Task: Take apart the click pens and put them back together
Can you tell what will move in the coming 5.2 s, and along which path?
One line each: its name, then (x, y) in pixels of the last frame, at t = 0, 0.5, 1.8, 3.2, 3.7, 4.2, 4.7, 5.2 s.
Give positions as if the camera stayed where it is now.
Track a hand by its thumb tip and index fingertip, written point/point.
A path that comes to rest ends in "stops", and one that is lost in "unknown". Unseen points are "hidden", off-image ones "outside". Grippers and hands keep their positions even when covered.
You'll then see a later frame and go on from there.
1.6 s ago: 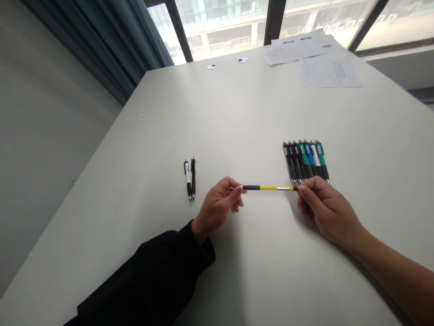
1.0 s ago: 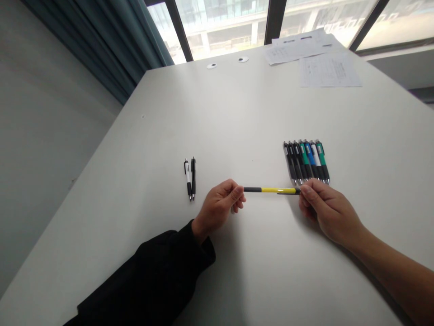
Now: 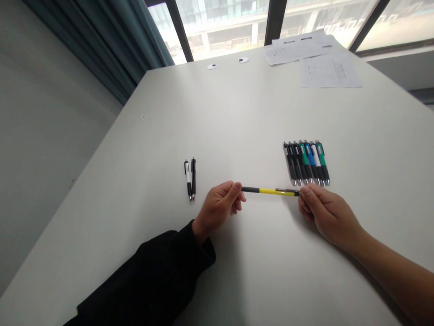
yellow click pen barrel with black grip: (269, 191) (251, 219) (264, 229) stops
silver cone pen tip: hidden (240, 185) (276, 226) (275, 222) (276, 221) (277, 221) (278, 223) (275, 226)
left hand: (240, 182)/(244, 200) (249, 202)/(257, 210) (270, 232)/(270, 242) (270, 237)/(272, 224) (270, 227)/(270, 220) (268, 226)/(271, 221) stops
right hand: (301, 191)/(307, 212) (281, 233)/(287, 239) (280, 229)/(276, 233) (279, 224)/(282, 228) (277, 224)/(276, 226) (277, 227)/(274, 223) (278, 230)/(273, 220) (281, 226)/(276, 232)

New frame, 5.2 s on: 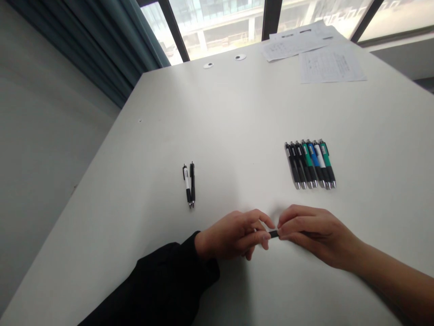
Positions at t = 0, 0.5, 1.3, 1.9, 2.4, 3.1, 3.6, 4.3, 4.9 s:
silver cone pen tip: (279, 234) (288, 223) (285, 209) stops
thin ink refill: hidden (281, 225) (281, 225) (282, 226) (282, 226) (288, 224) (289, 217) (285, 213) (285, 212)
left hand: (271, 237)/(274, 231) (268, 231)/(282, 227) (268, 231)/(280, 228) (268, 232)/(280, 231) (268, 231)/(280, 230) (267, 234)/(279, 231) (267, 240)/(267, 240) (269, 246)/(266, 244) (269, 246)/(265, 244)
right hand: (286, 233)/(280, 240) (288, 227)/(284, 225) (291, 228)/(280, 220) (301, 204)/(295, 203) (296, 208)/(286, 204) (307, 221)/(302, 224) (314, 213)/(311, 217) (309, 211)/(301, 211) (309, 209)/(302, 211)

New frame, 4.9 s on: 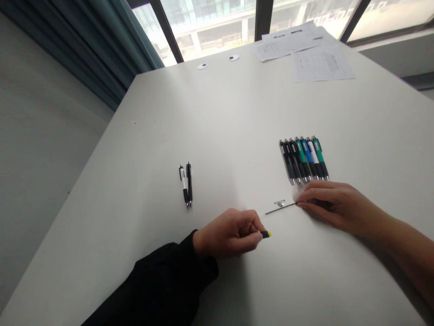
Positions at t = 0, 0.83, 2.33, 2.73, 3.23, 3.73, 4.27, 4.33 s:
yellow click pen barrel with black grip: (262, 235) (263, 233) (283, 220) (283, 220) (283, 220) (283, 220) (273, 225) (272, 227)
left hand: (266, 241)/(262, 240) (267, 241)/(267, 236) (252, 217)/(246, 221) (252, 218)/(246, 221) (253, 219)/(247, 222) (250, 224)/(230, 229) (263, 244)/(255, 227) (262, 241)/(256, 230)
right hand: (303, 204)/(298, 206) (300, 212)/(298, 213) (312, 216)/(310, 215) (312, 212)/(318, 216) (312, 217)/(313, 215) (311, 218)/(314, 214) (303, 226)/(303, 226) (301, 226)/(300, 225)

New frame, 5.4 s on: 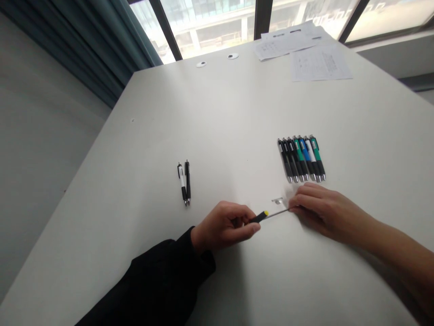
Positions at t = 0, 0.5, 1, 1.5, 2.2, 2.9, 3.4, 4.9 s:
yellow click pen barrel with black grip: (252, 222) (235, 223) (250, 221) (259, 236) (258, 251) (259, 250) (259, 251) (255, 237)
thin ink refill: (275, 215) (281, 194) (298, 204) (297, 210) (294, 212) (285, 224) (286, 227) (241, 205)
left hand: (260, 229)/(255, 231) (250, 212)/(257, 213) (254, 211)/(266, 222) (269, 235)/(282, 239) (272, 251)/(281, 248) (272, 249)/(280, 244) (273, 252)/(282, 245) (252, 236)/(255, 224)
right hand: (296, 207)/(292, 211) (300, 202)/(300, 203) (323, 184)/(322, 186) (313, 189)/(312, 189) (308, 189)/(307, 190) (292, 223)/(290, 221) (288, 235)/(284, 227) (287, 202)/(280, 200)

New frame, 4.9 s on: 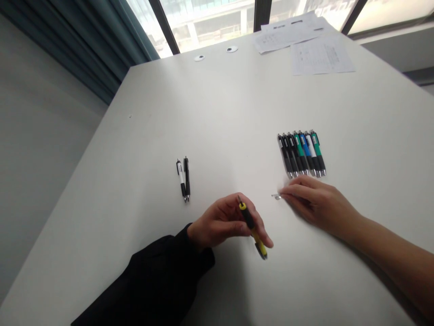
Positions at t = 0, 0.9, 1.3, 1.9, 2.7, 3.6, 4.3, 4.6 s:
yellow click pen barrel with black grip: (254, 232) (257, 244) stops
silver cone pen tip: (278, 197) (278, 197) (278, 197) (278, 197) (278, 197) (285, 215) (285, 219) (285, 220)
thin ink refill: (239, 200) (277, 214) (278, 215) (280, 215) (281, 220) (280, 218) hidden hidden
small metal spring: (277, 195) (286, 207) (286, 207) (285, 207) hidden hidden hidden hidden
left hand: (251, 231)/(254, 219) (265, 244)/(278, 214) (266, 245)/(279, 216) (268, 246)/(279, 219) (269, 247)/(279, 232) (270, 244)/(280, 230) (275, 245)/(281, 237) (275, 243)/(275, 244)
right hand: (286, 197)/(279, 195) (293, 205)/(293, 204) (291, 204)/(289, 203) (289, 205)/(286, 204) (285, 217)/(278, 203) (289, 216)/(285, 217) (278, 223)/(285, 230) (283, 225)/(284, 228)

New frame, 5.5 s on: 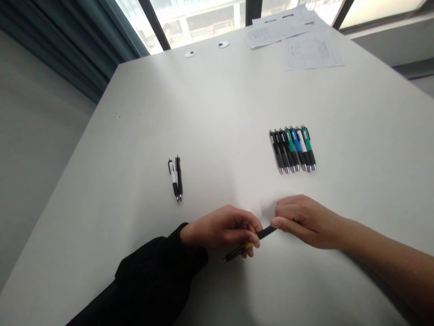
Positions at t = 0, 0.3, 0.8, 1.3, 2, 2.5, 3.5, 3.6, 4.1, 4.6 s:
yellow click pen barrel with black grip: (252, 243) (252, 242) (252, 239) (252, 190) (257, 200) (255, 202) (272, 152) stops
silver cone pen tip: hidden hidden hidden hidden (267, 237) (264, 240) (277, 171) stops
left hand: (266, 241)/(260, 243) (267, 243)/(261, 242) (269, 245)/(266, 236) (227, 180)/(225, 170) (258, 192)/(250, 163) (257, 192)/(249, 167) (246, 179)/(241, 167) (246, 179)/(241, 169) (247, 180)/(246, 177) (190, 169)/(184, 168)
right hand: (273, 224)/(290, 233) (271, 223)/(291, 234) (273, 223)/(295, 231) (274, 195)/(282, 223) (264, 220)/(256, 223) (260, 225)/(262, 231) (274, 177)/(281, 187) (274, 176)/(281, 187) (275, 173)/(281, 184) (274, 181)/(286, 192)

